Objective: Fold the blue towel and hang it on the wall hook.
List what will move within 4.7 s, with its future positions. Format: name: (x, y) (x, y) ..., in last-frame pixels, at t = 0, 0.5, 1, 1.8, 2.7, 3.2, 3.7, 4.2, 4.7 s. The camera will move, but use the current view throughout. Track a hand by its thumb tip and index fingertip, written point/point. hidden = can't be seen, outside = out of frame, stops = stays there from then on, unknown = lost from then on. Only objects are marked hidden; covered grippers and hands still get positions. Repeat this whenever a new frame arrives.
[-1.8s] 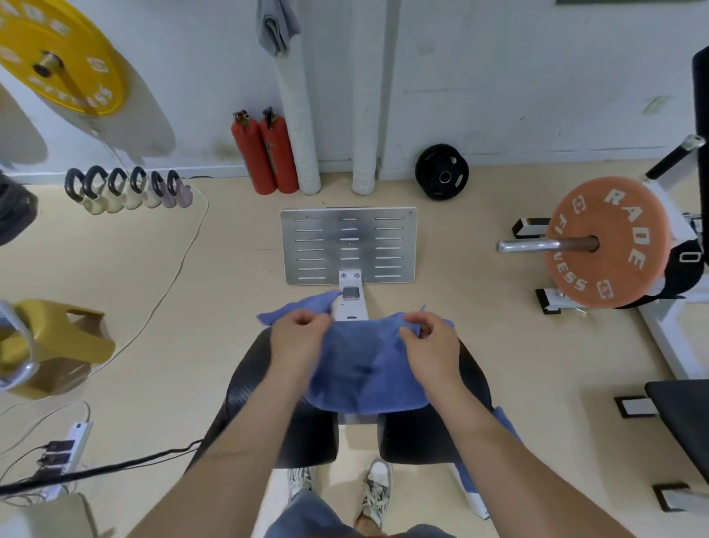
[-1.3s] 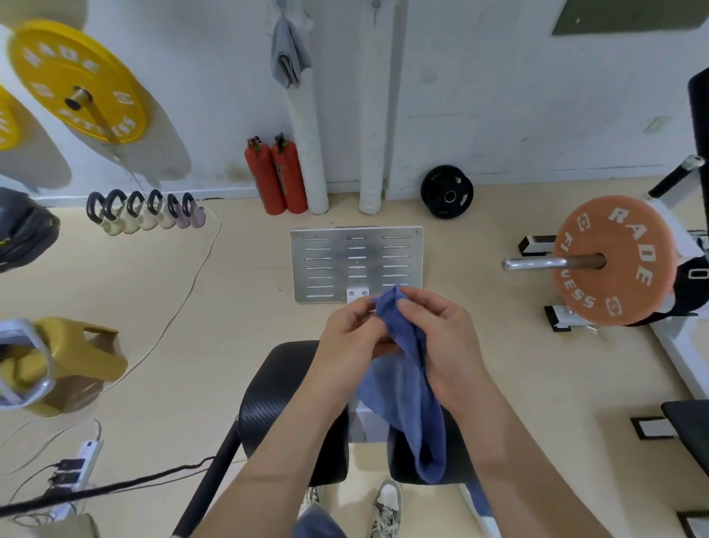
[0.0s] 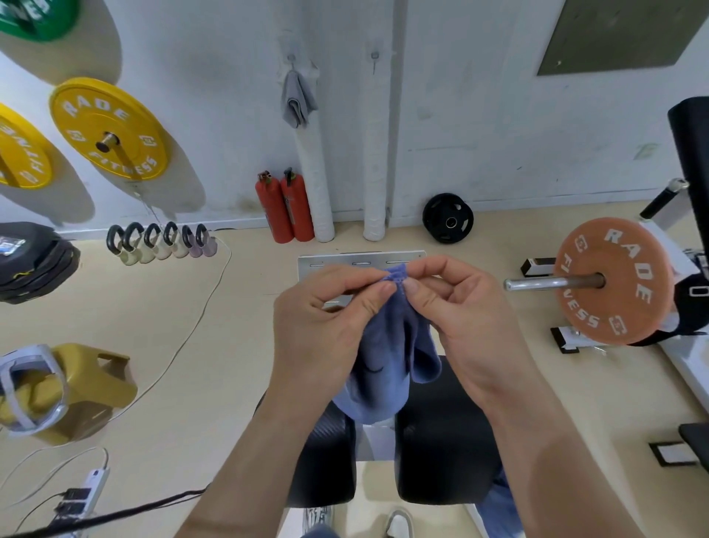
blue towel: (388, 349) (386, 359) (376, 325) (331, 269) (345, 385) (346, 388) (331, 333) (271, 260) (277, 244)
left hand: (389, 283)/(396, 270) (389, 274)/(387, 267) (343, 229)/(348, 223) (241, 221)/(240, 222) (273, 410)/(271, 398) (269, 404)/(270, 407) (298, 302)/(305, 301) (269, 218)/(265, 207) (263, 194)/(257, 183)
right hand: (403, 284)/(399, 275) (395, 280)/(389, 270) (432, 306)/(421, 311) (425, 216)/(411, 203) (426, 417)/(413, 403) (412, 412)/(415, 403) (346, 297)/(337, 280) (277, 214)/(283, 193) (290, 208)/(287, 202)

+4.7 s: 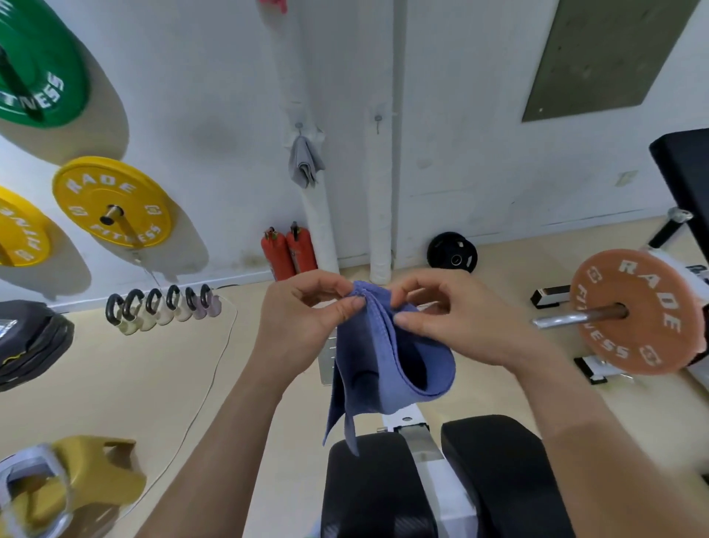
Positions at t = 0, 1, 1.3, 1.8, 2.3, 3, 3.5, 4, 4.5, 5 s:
blue towel: (385, 357) (383, 357) (371, 355) (374, 382) (399, 380) (430, 468) (426, 478) (432, 485) (441, 453) (457, 510)
left hand: (359, 300)/(354, 292) (336, 305)/(341, 295) (359, 316)/(371, 310) (359, 374)/(346, 352) (360, 396)/(367, 387) (356, 502)/(375, 495) (352, 520)/(366, 507) (369, 507)/(362, 519) (413, 473)/(428, 453) (443, 466)/(444, 456)
right hand: (395, 316)/(393, 311) (423, 330)/(433, 323) (378, 349)/(382, 298) (373, 326)/(378, 342) (448, 327)/(443, 338) (524, 479)/(505, 477) (524, 494)/(514, 487) (511, 497)/(518, 488) (461, 433)/(455, 407) (435, 448)/(437, 434)

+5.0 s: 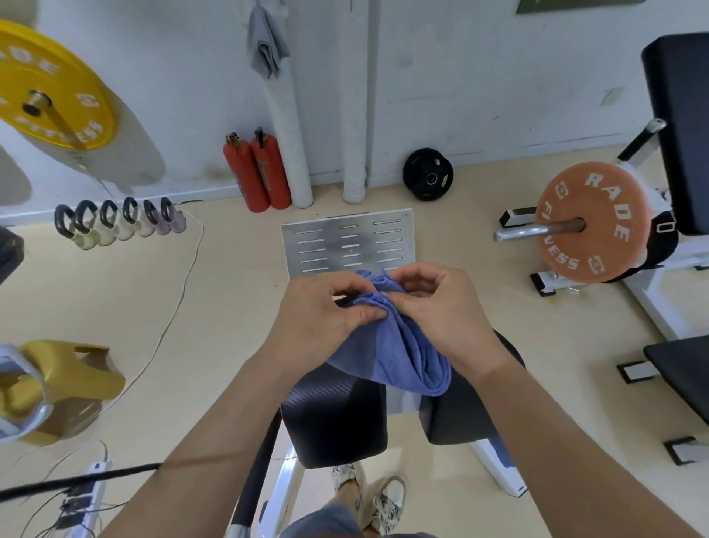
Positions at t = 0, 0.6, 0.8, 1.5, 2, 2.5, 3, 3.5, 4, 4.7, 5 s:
blue towel: (393, 342) (413, 347) (409, 351) (382, 372) outside hidden hidden outside outside (6, 3) outside
left hand: (384, 309)/(384, 295) (392, 308)/(382, 301) (397, 298)/(390, 293) (353, 391)/(340, 364) outside unknown
right hand: (378, 294)/(380, 281) (403, 302)/(412, 289) (410, 291)/(418, 270) (392, 331)/(391, 321) outside/(185, 504) unknown

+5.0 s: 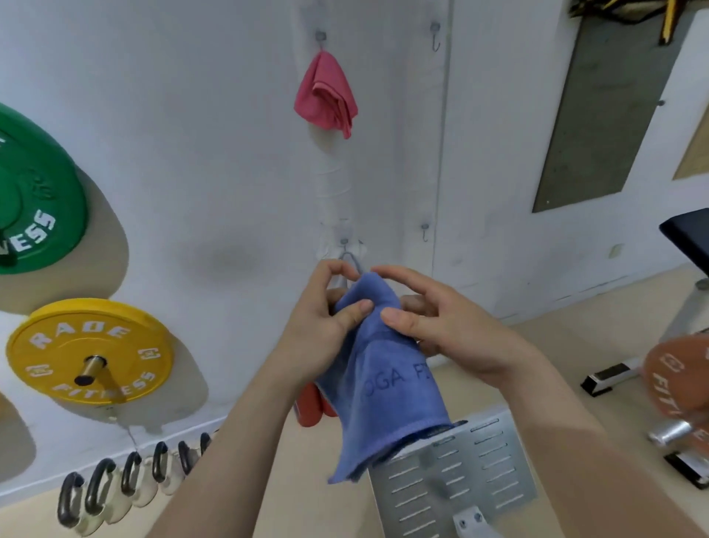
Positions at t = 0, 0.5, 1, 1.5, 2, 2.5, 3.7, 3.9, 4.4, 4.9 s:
blue towel: (382, 377) (379, 297) (438, 293) (428, 285) (431, 268) (432, 282) (421, 266) stops
left hand: (367, 298)/(363, 281) (375, 227)/(370, 223) (426, 227)/(439, 218) (420, 227)/(433, 231) (419, 230)/(423, 231) (417, 242)/(419, 240) (445, 275)/(455, 270) (457, 294)/(468, 288) (498, 433)/(515, 437) outside
right hand: (379, 309)/(367, 268) (371, 217)/(372, 220) (436, 236)/(439, 234) (437, 240)/(442, 232) (437, 230)/(437, 228) (426, 236)/(424, 240) (460, 271)/(455, 273) (487, 300)/(482, 300) (581, 498)/(575, 481) outside

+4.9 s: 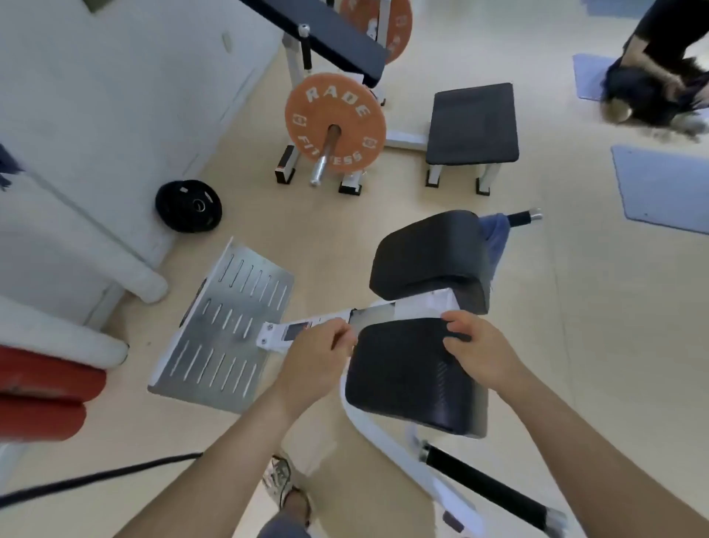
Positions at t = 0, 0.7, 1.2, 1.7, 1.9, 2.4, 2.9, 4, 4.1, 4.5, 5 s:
blue towel: (494, 238) (494, 238) (489, 235) (473, 232) (480, 229) (472, 198) (390, 204) (417, 300) (418, 300) (424, 294) (420, 299)
left hand: (349, 331)/(355, 343) (460, 329)/(468, 325) (513, 256)/(510, 248) (504, 232)/(502, 230) (510, 233)/(519, 227) (448, 157)/(456, 151) (347, 206)/(353, 201) (418, 400)/(408, 405) (425, 401)/(401, 403) (424, 377)/(403, 366) (419, 341)/(409, 346)
right hand: (447, 339)/(438, 315) (509, 310)/(499, 295) (507, 237)/(494, 216) (498, 217)/(499, 220) (501, 221)/(505, 226) (471, 158)/(477, 153) (407, 140)/(414, 128) (472, 220)/(462, 211) (480, 222)/(472, 208) (471, 208)/(456, 209) (447, 230)/(438, 227)

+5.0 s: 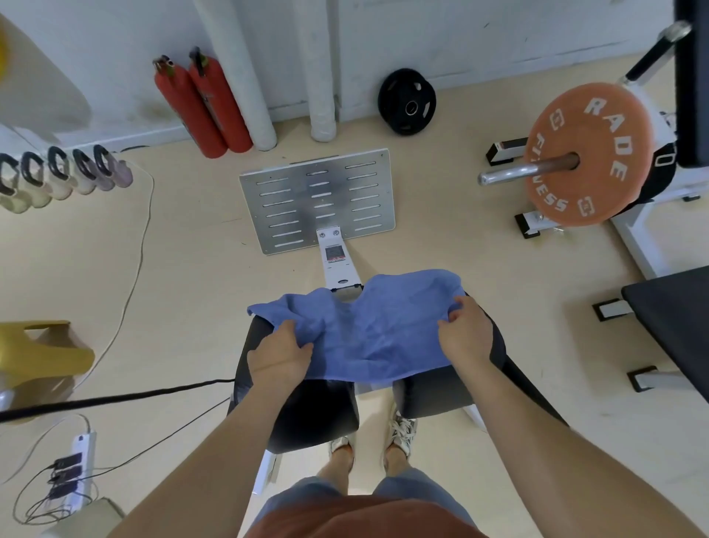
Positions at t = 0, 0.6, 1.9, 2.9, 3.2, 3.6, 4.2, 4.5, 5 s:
blue towel: (366, 329) (351, 330) (392, 343) (378, 318) (346, 257) (340, 228) (355, 251) (362, 259) (371, 328)
left hand: (305, 339)/(300, 333) (311, 333)/(304, 346) (368, 284)/(385, 284) (350, 251)/(357, 249) (233, 178)/(231, 169) (242, 199)/(244, 180) (267, 237)/(258, 242) (282, 317)/(273, 319) (303, 386)/(289, 396)
right hand: (450, 321)/(449, 309) (409, 333)/(407, 320) (386, 278)/(381, 269) (382, 270)/(374, 267) (476, 273)/(464, 266) (470, 188)/(466, 184) (470, 187)/(460, 194) (484, 279)/(473, 272) (481, 359)/(466, 341)

